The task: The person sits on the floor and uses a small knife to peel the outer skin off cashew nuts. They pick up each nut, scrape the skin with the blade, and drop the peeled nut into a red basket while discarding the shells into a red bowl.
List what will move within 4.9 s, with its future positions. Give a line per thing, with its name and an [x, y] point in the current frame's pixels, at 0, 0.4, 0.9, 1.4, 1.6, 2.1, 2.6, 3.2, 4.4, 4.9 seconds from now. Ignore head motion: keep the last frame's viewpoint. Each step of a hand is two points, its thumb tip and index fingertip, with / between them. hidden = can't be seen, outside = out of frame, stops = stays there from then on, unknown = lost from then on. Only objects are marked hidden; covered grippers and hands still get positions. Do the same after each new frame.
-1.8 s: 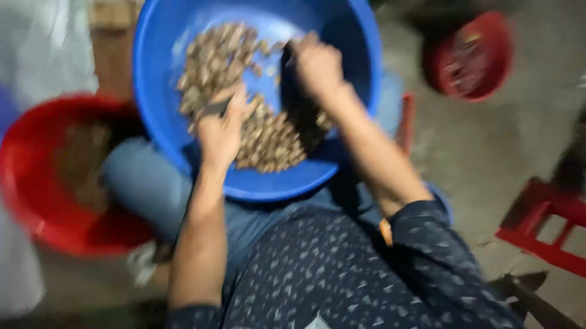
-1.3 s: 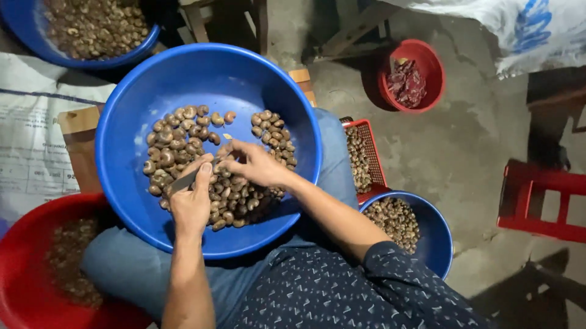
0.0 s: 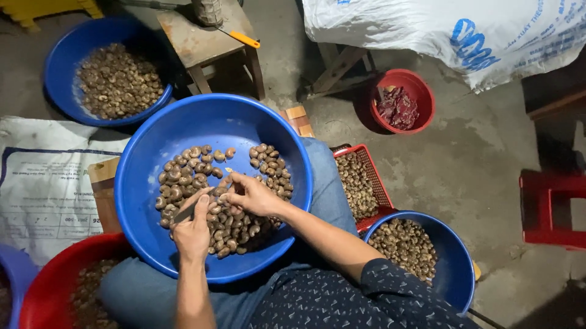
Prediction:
cashew nut: [220, 192] [217, 191] [245, 170] hidden hidden hidden hidden hidden hidden hidden
right hand: [226, 197]/[223, 187] [222, 196]/[217, 184] [247, 173]/[241, 169] [356, 160]/[357, 154] [350, 148]/[351, 142] [235, 187]/[232, 190] [231, 191]/[229, 184] [228, 194]/[219, 188] [227, 189]/[215, 179] [224, 190]/[215, 181]

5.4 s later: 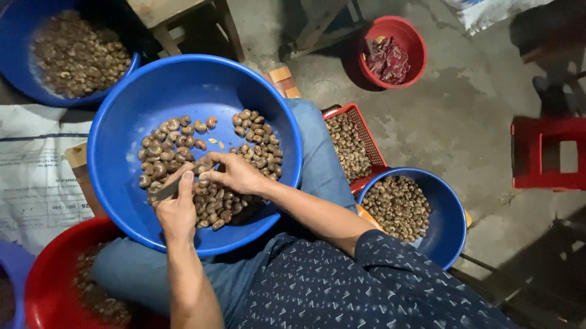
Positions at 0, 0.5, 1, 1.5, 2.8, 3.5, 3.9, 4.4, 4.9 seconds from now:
small dark knife: [172, 188] [173, 188] [169, 191] [162, 195] [137, 204] [173, 198] stops
cashew nut: [202, 170] [202, 170] [200, 173] [222, 147] hidden hidden hidden hidden hidden
left hand: [186, 172]/[187, 166] [186, 177]/[189, 169] [187, 175]/[188, 168] [177, 181]/[177, 172] [145, 178]/[147, 166] [187, 182]/[195, 171] stops
right hand: [203, 180]/[207, 171] [204, 173]/[202, 162] [204, 177]/[200, 162] [225, 150]/[221, 141] [201, 189]/[183, 190] [212, 172]/[205, 168] [210, 170]/[202, 165] [208, 179]/[200, 164] [209, 180]/[201, 162]

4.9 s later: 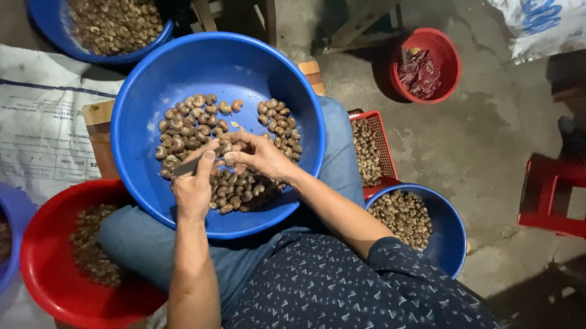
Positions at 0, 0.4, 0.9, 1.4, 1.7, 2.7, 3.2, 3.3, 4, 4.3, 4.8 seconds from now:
small dark knife: [191, 165] [189, 165] [189, 164] [191, 163] [193, 164] [174, 167] [141, 169] [138, 170] [139, 167] [145, 159] [157, 166]
cashew nut: [224, 148] [222, 151] [223, 149] [223, 145] [224, 143] [347, 96] hidden hidden hidden hidden hidden
left hand: [210, 153]/[216, 147] [208, 152]/[214, 146] [206, 150]/[211, 143] [210, 151]/[215, 143] [210, 154]/[213, 141] [189, 155]/[189, 148] [154, 154]/[153, 143] [151, 154]/[147, 143] [150, 151]/[151, 141] [156, 146]/[155, 135] [168, 149]/[168, 141]
right hand: [230, 155]/[224, 137] [228, 159]/[224, 139] [228, 157]/[225, 140] [234, 143]/[220, 139] [232, 141]/[220, 139] [351, 98]/[349, 91] [374, 124]/[378, 119] [370, 105]/[373, 99] [213, 171]/[189, 156] [216, 135]/[207, 122] [192, 133]/[186, 130]

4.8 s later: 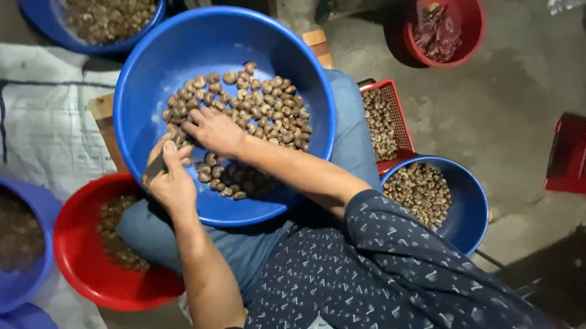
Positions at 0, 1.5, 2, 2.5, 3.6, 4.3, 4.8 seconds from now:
small dark knife: [158, 163] [178, 162] [177, 163] [177, 164] [180, 164] [181, 165] [166, 162]
cashew nut: hidden [208, 140] [208, 141] [207, 143] [210, 144] [212, 145] [349, 75]
left hand: [167, 145]/[168, 137] [188, 148]/[192, 139] [189, 150]/[192, 140] [188, 150]/[192, 143] [192, 150]/[196, 140] [193, 150]/[196, 140] [177, 149]/[180, 139]
right hand: [194, 128]/[188, 125] [213, 142]/[210, 131] [213, 143]/[210, 134] [213, 145]/[210, 135] [214, 143]/[209, 147] [214, 146]/[209, 146] [351, 82]/[349, 71]

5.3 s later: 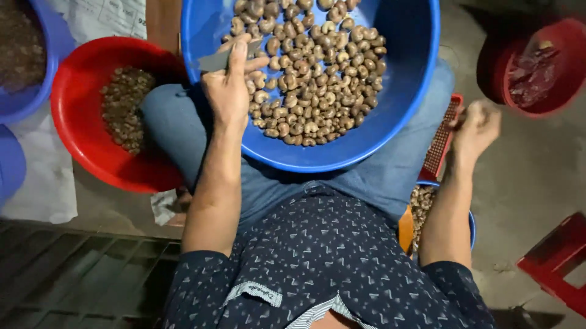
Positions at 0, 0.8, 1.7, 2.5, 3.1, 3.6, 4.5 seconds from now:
small dark knife: [223, 58] [246, 59] [261, 73] stops
cashew nut: hidden hidden [298, 55] [295, 65] stops
left hand: [241, 49]/[246, 38] [266, 47]/[275, 40] [284, 59]/[291, 54] [283, 61]/[290, 55] stops
right hand: [475, 106]/[478, 103] [299, 83]/[297, 76] [309, 57]/[302, 53] [302, 69]/[302, 55] [301, 71]/[304, 61] [298, 74]/[304, 52] [298, 76]/[303, 58]

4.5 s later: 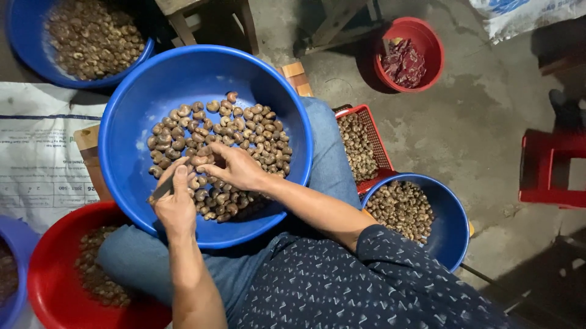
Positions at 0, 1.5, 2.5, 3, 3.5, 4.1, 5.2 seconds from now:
cashew nut: [197, 163] [197, 162] [199, 162] [331, 94] hidden hidden hidden
right hand: [204, 169]/[202, 154] [203, 162]/[195, 154] [204, 163]/[198, 155] [331, 99]/[334, 87] [355, 135]/[363, 128] [225, 192]/[214, 187] [228, 184]/[218, 180]

